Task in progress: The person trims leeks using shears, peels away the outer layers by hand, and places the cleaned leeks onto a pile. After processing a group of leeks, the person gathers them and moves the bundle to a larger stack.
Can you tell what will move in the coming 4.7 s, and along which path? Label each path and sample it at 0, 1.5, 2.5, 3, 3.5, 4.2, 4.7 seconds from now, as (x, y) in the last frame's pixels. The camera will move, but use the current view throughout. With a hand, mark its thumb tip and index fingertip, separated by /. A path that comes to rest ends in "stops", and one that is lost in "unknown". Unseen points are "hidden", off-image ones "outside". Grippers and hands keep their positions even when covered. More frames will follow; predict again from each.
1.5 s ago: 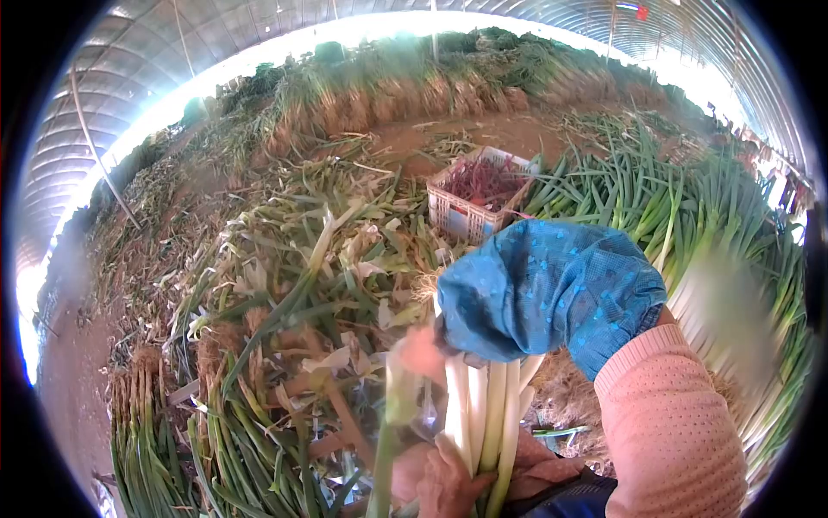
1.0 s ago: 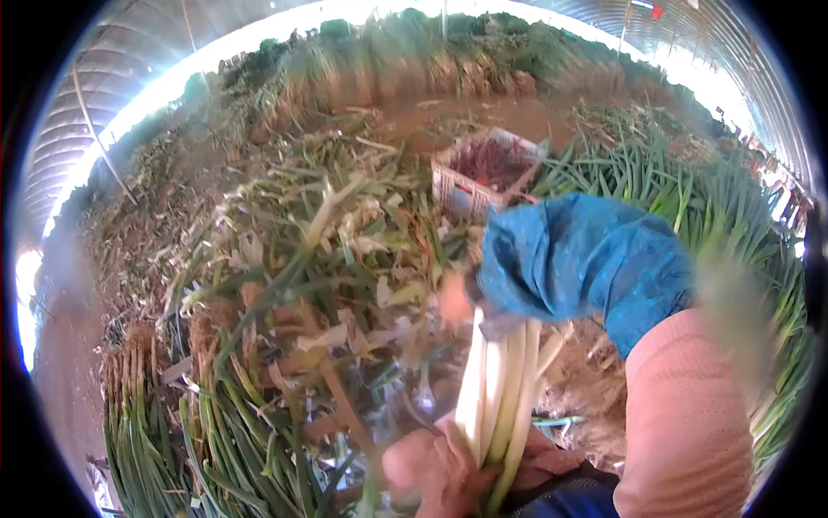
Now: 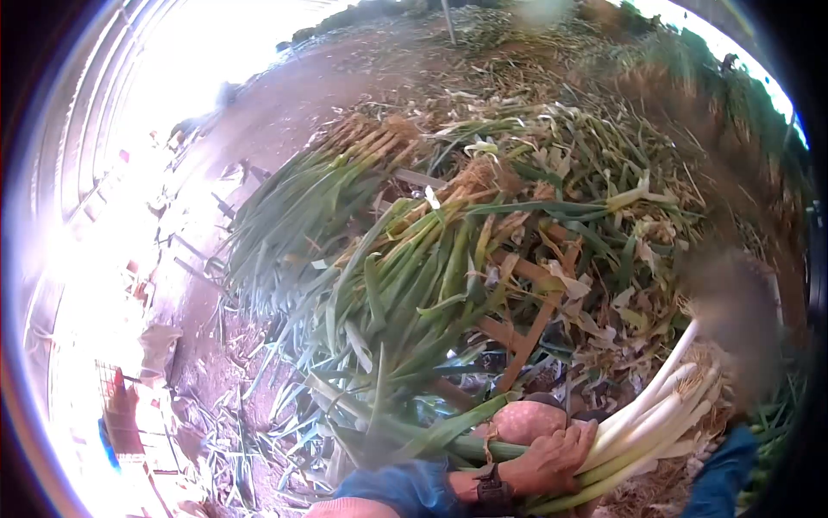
left hand: (571, 478)/(589, 419) (574, 479)/(595, 427) (586, 492)/(610, 438) (588, 488)/(606, 436) (578, 481)/(600, 432) (587, 482)/(609, 424) (585, 483)/(603, 424)
right hand: (753, 327)/(765, 306) (740, 285)/(736, 285) (700, 377)/(705, 386) (757, 345)/(762, 345) (745, 318)/(747, 318) (684, 376)/(688, 368) (710, 418)/(714, 406)

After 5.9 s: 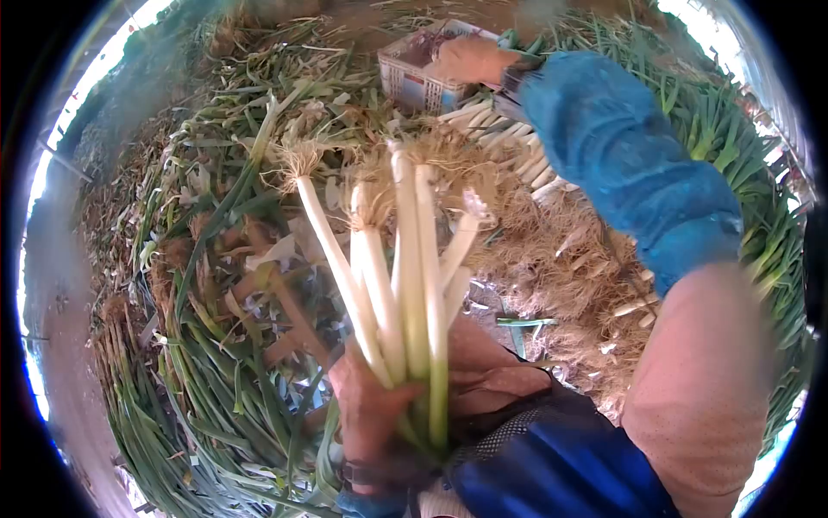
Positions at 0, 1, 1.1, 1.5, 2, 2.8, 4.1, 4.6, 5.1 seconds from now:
bunch of peeled leeks: (408, 350) (431, 332) (425, 324) (450, 345) (432, 388) (218, 427) (349, 328) (661, 236) (793, 174)
left hand: (419, 383)/(372, 337) (525, 426)/(492, 367) (635, 439)/(603, 379) (478, 395)/(505, 355) (441, 400)/(467, 358) (160, 492)/(189, 309) (382, 291)/(372, 262) (587, 148)/(567, 114) (764, 222)/(755, 212)
right hand: (430, 77)/(450, 71) (402, 311)/(410, 284) (399, 309)/(412, 282) (435, 311)/(443, 278) (492, 363)/(428, 343) (394, 515)/(307, 368) (361, 338)/(357, 330) (445, 281)/(432, 249) (792, 200)/(788, 199)

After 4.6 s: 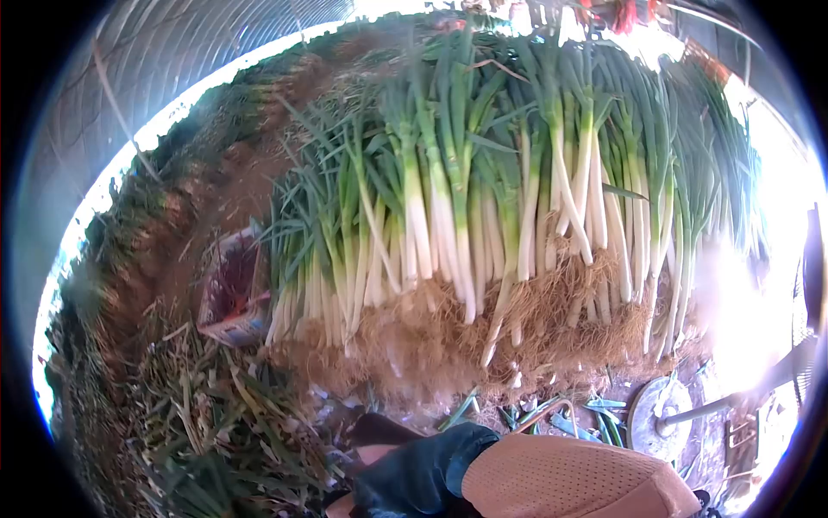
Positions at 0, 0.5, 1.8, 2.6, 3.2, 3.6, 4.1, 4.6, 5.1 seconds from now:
bunch of peeled leeks: (327, 407) (438, 60) (503, 151) (482, 150) hidden hidden hidden hidden hidden
dry brown leek leaf: hidden (513, 39) hidden (457, 104) (223, 240) (87, 420) hidden hidden hidden
left hand: (235, 423)/(220, 404) (468, 162)/(460, 162) (531, 188)/(503, 148) (527, 183)/(501, 145) outside outside outside outside unknown
right hand: (292, 507)/(281, 490) (466, 85)/(474, 82) (531, 110)/(532, 106) (480, 99)/(475, 91) (431, 102)/(427, 99) (112, 422)/(97, 394) (360, 488)/(356, 479) (343, 479)/(347, 476) (235, 498)/(238, 497)

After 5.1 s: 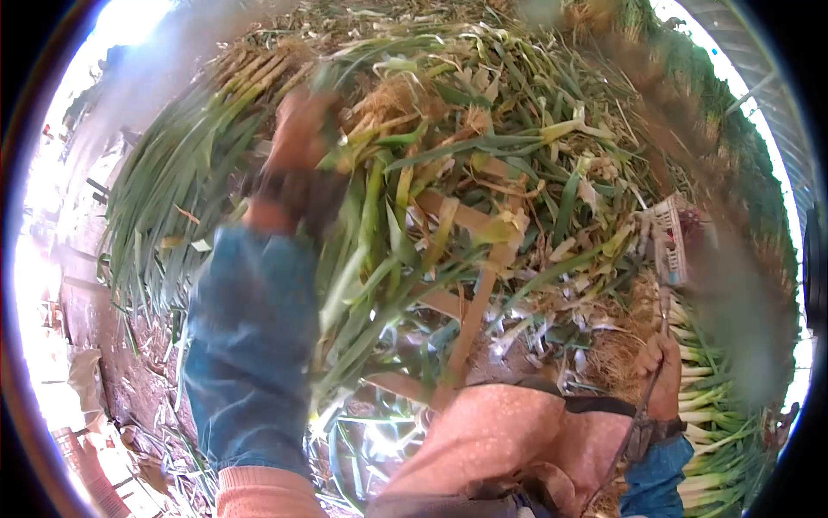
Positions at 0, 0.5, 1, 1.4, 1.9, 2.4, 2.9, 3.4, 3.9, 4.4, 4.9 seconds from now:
metal peeling tool with hose: (664, 304) (567, 283) (417, 386) (415, 366) (447, 268) (457, 298) (435, 281) (461, 287) (512, 247) (452, 300) (446, 345)
thick leek: hidden (373, 217) (373, 217) (373, 217) (378, 190) (431, 268) (449, 332) (483, 317) (544, 300) stops
slender leek: hidden hidden hidden hidden hidden hidden hidden hidden (423, 213) (417, 225) (415, 279)
left hand: (334, 116)/(343, 100) (459, 291)/(459, 285) (404, 385)/(411, 353) (397, 365)/(408, 344) (381, 217)/(369, 209) (431, 326)/(421, 305) (442, 382)/(431, 348) (457, 375)/(439, 339) (457, 276)/(444, 262) (415, 265)/(401, 262) (400, 295)/(402, 295)
right hand: (666, 334)/(659, 328) (570, 410)/(568, 394) (414, 447)/(427, 401) (406, 428)/(411, 375) (450, 314)/(456, 289) (471, 342)/(482, 312) (450, 318)/(458, 291) (476, 330)/(489, 301) (513, 285)/(526, 266) (472, 341)/(481, 311) (477, 388)/(481, 359)

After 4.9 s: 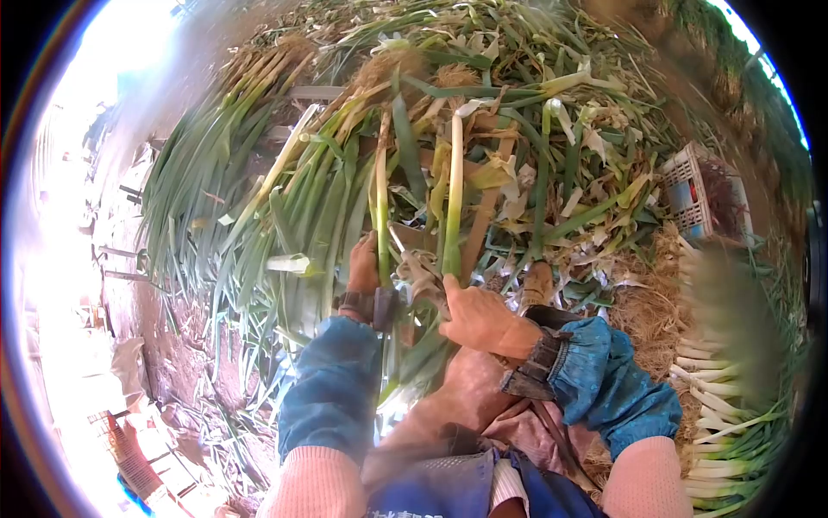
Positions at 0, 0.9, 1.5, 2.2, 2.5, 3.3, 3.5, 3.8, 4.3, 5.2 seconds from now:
metal peeling tool with hose: (419, 277) (422, 222) (403, 213) (403, 224) (435, 225) (415, 235) (404, 262) (409, 226) (395, 217) (438, 196)
slender leek: (382, 214) (398, 227) (414, 236) (438, 193) stops
leek: hidden hidden hidden (383, 171) (404, 190) (395, 189) (386, 188) (388, 200) (391, 229) (447, 187)
left hand: (384, 237)/(389, 238) (400, 270)/(392, 259) (415, 287)/(407, 272) (374, 244)/(367, 242) (403, 273)/(389, 260) (390, 233)/(380, 231) (383, 236)/(370, 229) (387, 263)/(373, 252) (394, 315)/(380, 308) (358, 208)/(346, 194)
right hand: (450, 320)/(457, 292) (439, 262)/(450, 233) (425, 255)/(436, 223) (426, 267)/(435, 234) (451, 261)/(462, 234) (432, 278)/(444, 252) (425, 301)/(436, 272) (425, 263)/(438, 231) (418, 251)/(429, 222) (451, 234)/(466, 214)

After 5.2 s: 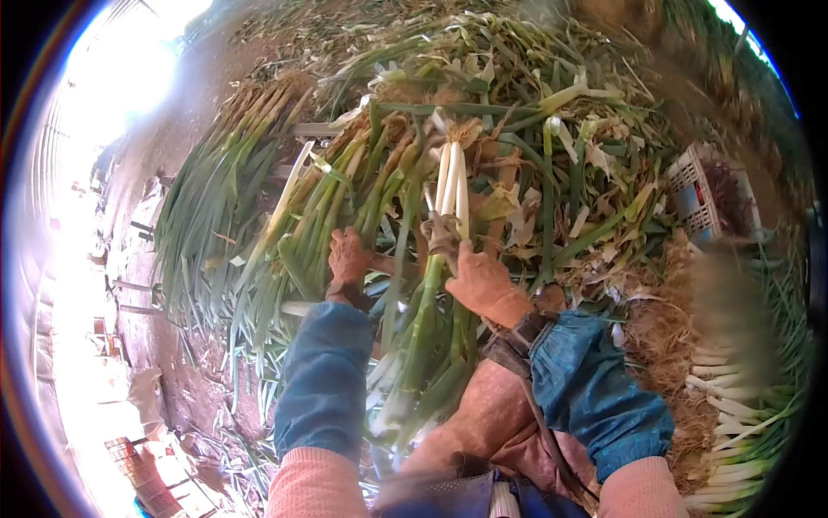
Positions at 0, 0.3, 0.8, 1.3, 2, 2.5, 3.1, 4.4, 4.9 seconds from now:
metal peeling tool with hose: (441, 236) (410, 267) (422, 268) (414, 287) (429, 266) (450, 251) (428, 276) (467, 232) (463, 240)
leek: (371, 210) (383, 233) (391, 271) (382, 243) (408, 277) (427, 255) (405, 247) (454, 247) hidden
leek: hidden (408, 206) (408, 206) (408, 206) (408, 206) (391, 238) (385, 245) (425, 249) hidden
left hand: (366, 248)/(353, 234) (374, 275)/(368, 263) (397, 342)/(386, 334) (392, 260)/(380, 258) (415, 309)/(405, 301) (392, 254)/(388, 250) (402, 279)/(400, 270) (467, 307)/(440, 271) (362, 237)/(343, 221)
right hand: (457, 274)/(470, 252) (429, 307)/(440, 270) (441, 303)/(450, 279) (437, 324)/(445, 291) (448, 302)/(458, 272) (463, 287)/(477, 265) (450, 314)/(460, 284) (482, 268)/(496, 245) (476, 278)/(490, 252)

